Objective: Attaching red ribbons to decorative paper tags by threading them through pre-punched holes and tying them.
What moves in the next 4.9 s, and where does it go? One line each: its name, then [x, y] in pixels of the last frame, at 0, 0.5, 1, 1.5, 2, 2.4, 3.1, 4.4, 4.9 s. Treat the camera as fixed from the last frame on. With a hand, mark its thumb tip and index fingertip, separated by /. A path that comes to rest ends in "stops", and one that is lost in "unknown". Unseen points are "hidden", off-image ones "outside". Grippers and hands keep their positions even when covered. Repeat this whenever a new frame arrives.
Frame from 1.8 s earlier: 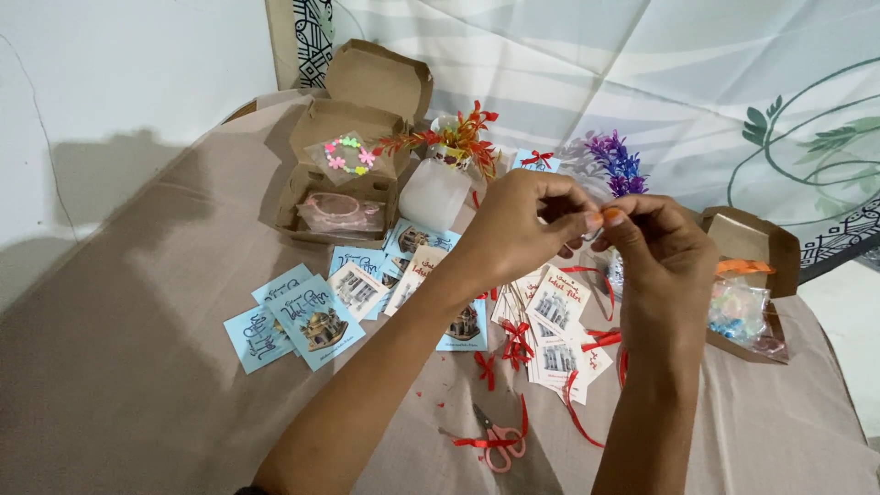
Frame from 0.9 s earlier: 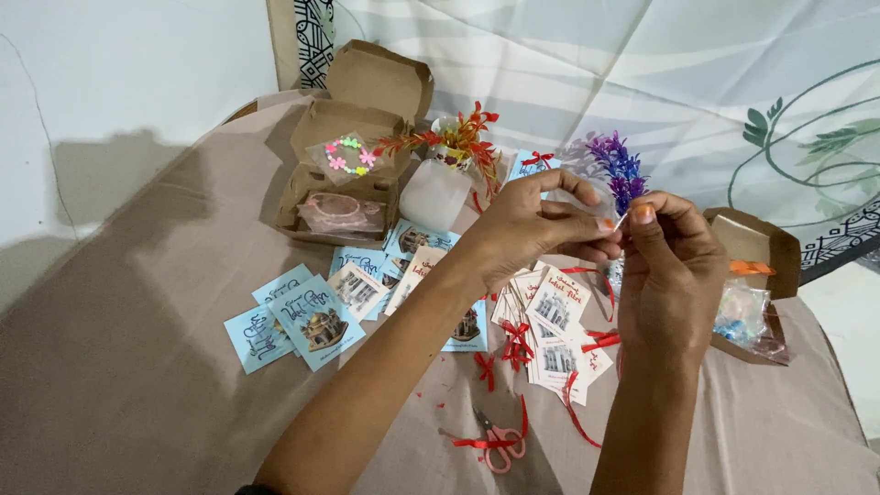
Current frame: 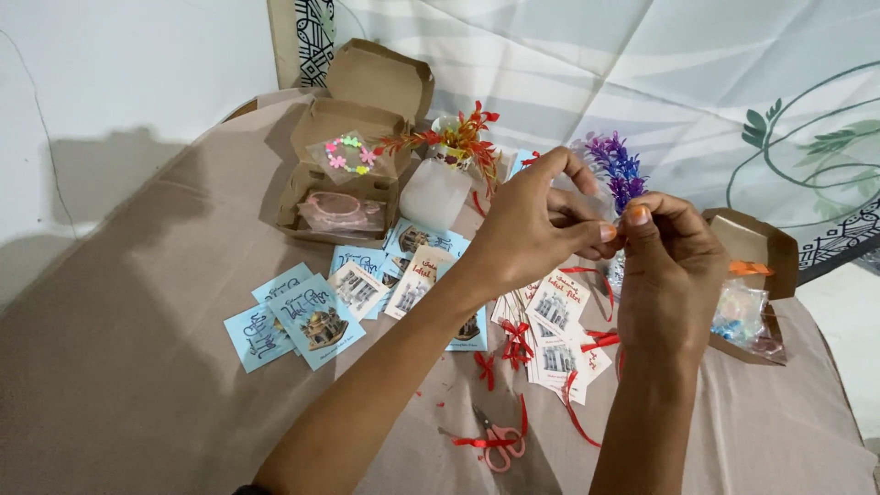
small silver twist tie: [617, 223] [585, 215] [621, 205] [581, 211] [581, 214] [580, 216] [601, 215] stops
red ribbon bow: hidden hidden hidden hidden hidden hidden [565, 200] [594, 199] [595, 199]
left hand: [610, 230]/[586, 199] [579, 217]/[571, 199] [513, 260]/[513, 233] [480, 268]/[479, 262] [480, 292]/[478, 273] [478, 276]/[476, 262] [571, 206]/[562, 193] [588, 209]/[585, 193] [590, 208]/[587, 194]
right hand: [634, 205]/[631, 209] [597, 219]/[592, 218] [613, 214]/[606, 214] [591, 226]/[591, 213] [590, 234]/[586, 223] [596, 231]/[584, 218] [612, 215]/[607, 205] [627, 208]/[612, 199] [621, 215]/[601, 199]

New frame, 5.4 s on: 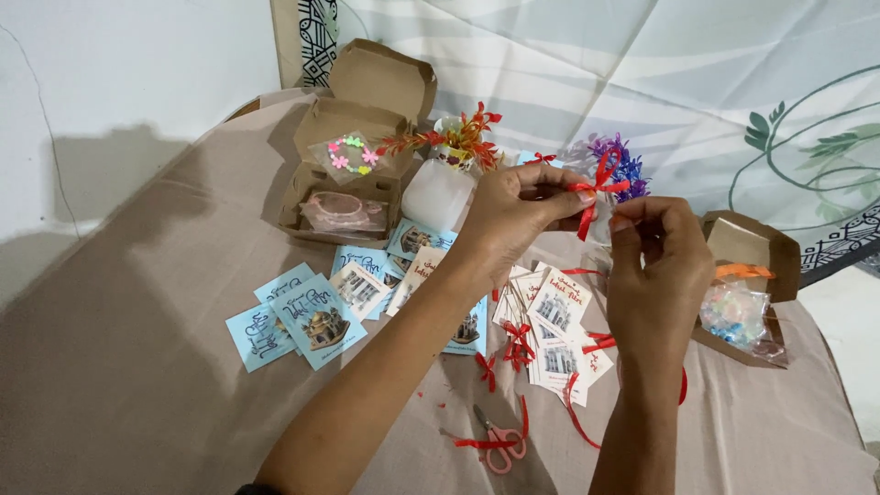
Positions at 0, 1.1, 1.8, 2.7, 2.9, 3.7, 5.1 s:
red ribbon bow: [597, 190] [596, 182] [604, 205] [606, 207] [608, 209] [618, 215] [607, 233]
left hand: [592, 196]/[587, 182] [588, 192]/[589, 177] [596, 212]/[600, 202] [592, 213]/[601, 206] [599, 216]/[603, 211] [607, 221]/[609, 212] [599, 239]/[607, 234]
right hand: [632, 221]/[620, 213] [623, 226]/[613, 219] [618, 227]/[611, 205] [620, 222]/[611, 204] [622, 219]/[617, 205] [619, 225]/[633, 220] [614, 238]/[612, 203]

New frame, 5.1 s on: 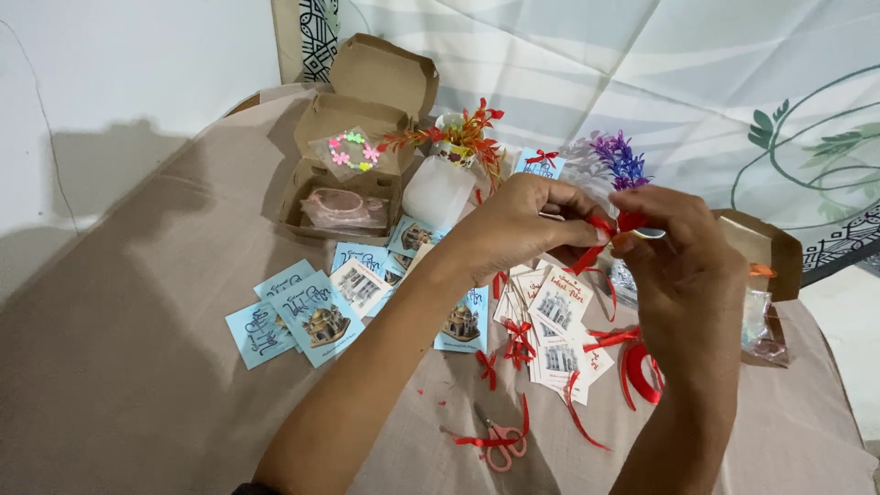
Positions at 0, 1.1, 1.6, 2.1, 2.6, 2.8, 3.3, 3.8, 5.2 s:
left hand: [603, 237]/[612, 231] [601, 233]/[606, 232] [605, 237]/[606, 240] [601, 212]/[615, 201] [627, 217]/[620, 220] [611, 222]/[616, 218] [606, 223]/[616, 221] [607, 227]/[614, 223] [598, 219]/[601, 218]
right hand: [619, 236]/[617, 200] [617, 229]/[643, 195] [621, 233]/[626, 224] [633, 230]/[643, 217] [628, 227]/[638, 222] [624, 229]/[633, 220] [618, 232]/[629, 221] [615, 231]/[626, 223] [605, 238]/[608, 215]

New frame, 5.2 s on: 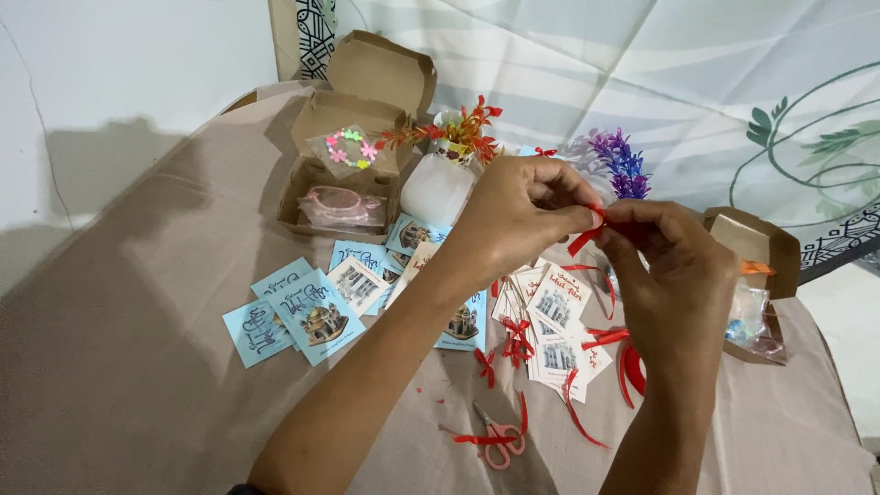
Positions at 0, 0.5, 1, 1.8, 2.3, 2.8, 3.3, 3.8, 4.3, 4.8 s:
red ribbon bow: [601, 223] [599, 216] [598, 217] [634, 213] [630, 217] [636, 218] [633, 224] [622, 224] stops
blue paper tag with mosque picture: [462, 318] [462, 318] [462, 318] [462, 318] [462, 318] [462, 318] [462, 318] [462, 318] [462, 318] [471, 293]
left hand: [596, 216]/[600, 215] [593, 213]/[598, 206] [594, 213]/[599, 206] [604, 214]/[617, 199] [600, 215]/[594, 225] [606, 216]/[614, 215] [590, 215]/[604, 222] [575, 217]/[602, 223] [470, 262]/[471, 272] [468, 256]/[475, 238]
right hand: [604, 235]/[607, 213] [610, 229]/[607, 208] [619, 234]/[605, 209] [630, 221]/[632, 204] [624, 229]/[627, 208] [631, 224]/[631, 210] [636, 237]/[625, 211] [622, 226]/[615, 218] [610, 231]/[615, 218] [608, 227]/[610, 220]

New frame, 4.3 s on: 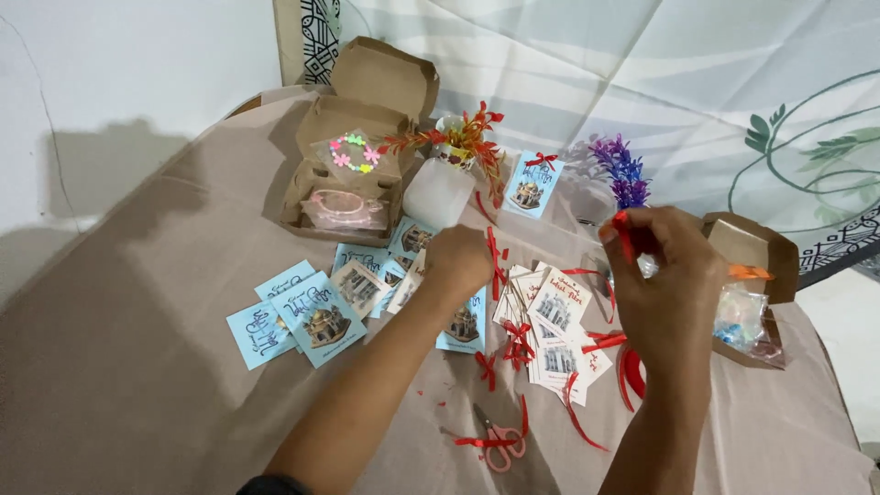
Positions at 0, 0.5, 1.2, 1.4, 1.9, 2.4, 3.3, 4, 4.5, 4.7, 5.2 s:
small silver twist tie: hidden hidden [605, 207] [616, 200] [628, 199] [632, 194] [639, 198] [636, 208] [652, 211] [657, 210] [663, 203]
red ribbon bow: [622, 224] [620, 223] [646, 211] [657, 209] [668, 210] [675, 211] [677, 212] [685, 218] [698, 221] stops
blue paper tag with mosque picture: [462, 318] [474, 294] [602, 245] [611, 241] [621, 232] [623, 230] [636, 226] [612, 263] [622, 273] [625, 274] [629, 235]
left hand: [472, 265]/[473, 274] [470, 258]/[477, 241] [587, 205]/[572, 202] [596, 201]/[583, 201] [611, 196]/[608, 191] [615, 186]/[607, 196] [628, 194]/[625, 192] [625, 204]/[615, 208] [631, 230]/[619, 224] [637, 239]/[620, 236] [622, 195]/[623, 187]
right hand: [611, 234]/[616, 221] [609, 230]/[611, 223] [629, 219]/[624, 212] [639, 217]/[640, 209] [652, 211]/[652, 210] [660, 209]/[654, 215] [666, 212]/[660, 215] [656, 221]/[657, 228] [671, 225]/[665, 223] [673, 220]/[671, 216] [682, 213]/[675, 217]

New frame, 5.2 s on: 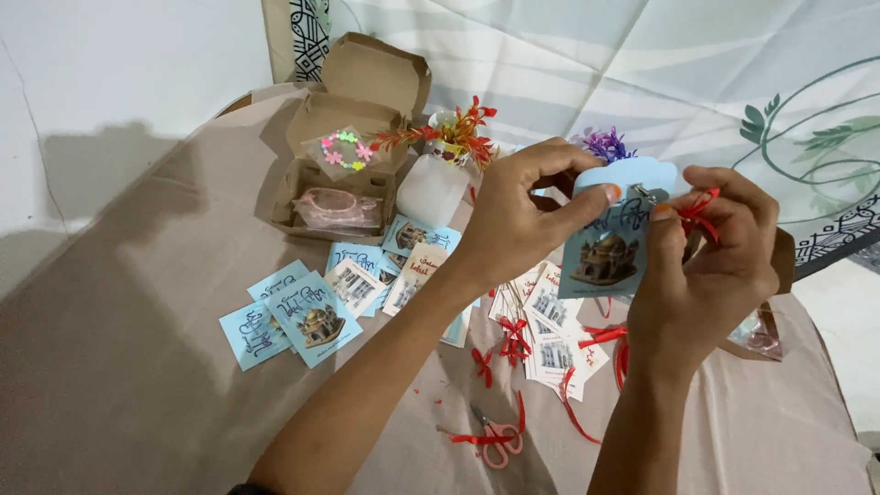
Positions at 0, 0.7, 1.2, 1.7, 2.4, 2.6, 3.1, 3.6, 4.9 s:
small silver twist tie: [655, 197] [653, 198] [638, 190] hidden hidden hidden hidden hidden hidden
red ribbon bow: [694, 212] [696, 215] [663, 196] [651, 204] [642, 192] [639, 196] [626, 201] [620, 209] [656, 202]
blue paper tag with mosque picture: [613, 231] [627, 226] [611, 223] [614, 226] [609, 238] [612, 242] [611, 257] [612, 260] [622, 240]
left hand: [613, 189]/[614, 181] [634, 202]/[632, 187] [620, 187]/[615, 176] [625, 197]/[626, 181] [621, 190]/[624, 186] [627, 193]/[631, 184] [616, 197]/[631, 178] [636, 198]/[641, 189] [634, 206]/[643, 205]
right hand: [674, 206]/[667, 210] [669, 216]/[669, 212] [643, 192]/[656, 199] [677, 204]/[655, 198] [648, 190]/[660, 196] [653, 196]/[654, 198] [649, 195]/[657, 196] [656, 208]/[649, 205] [660, 198]/[663, 210]

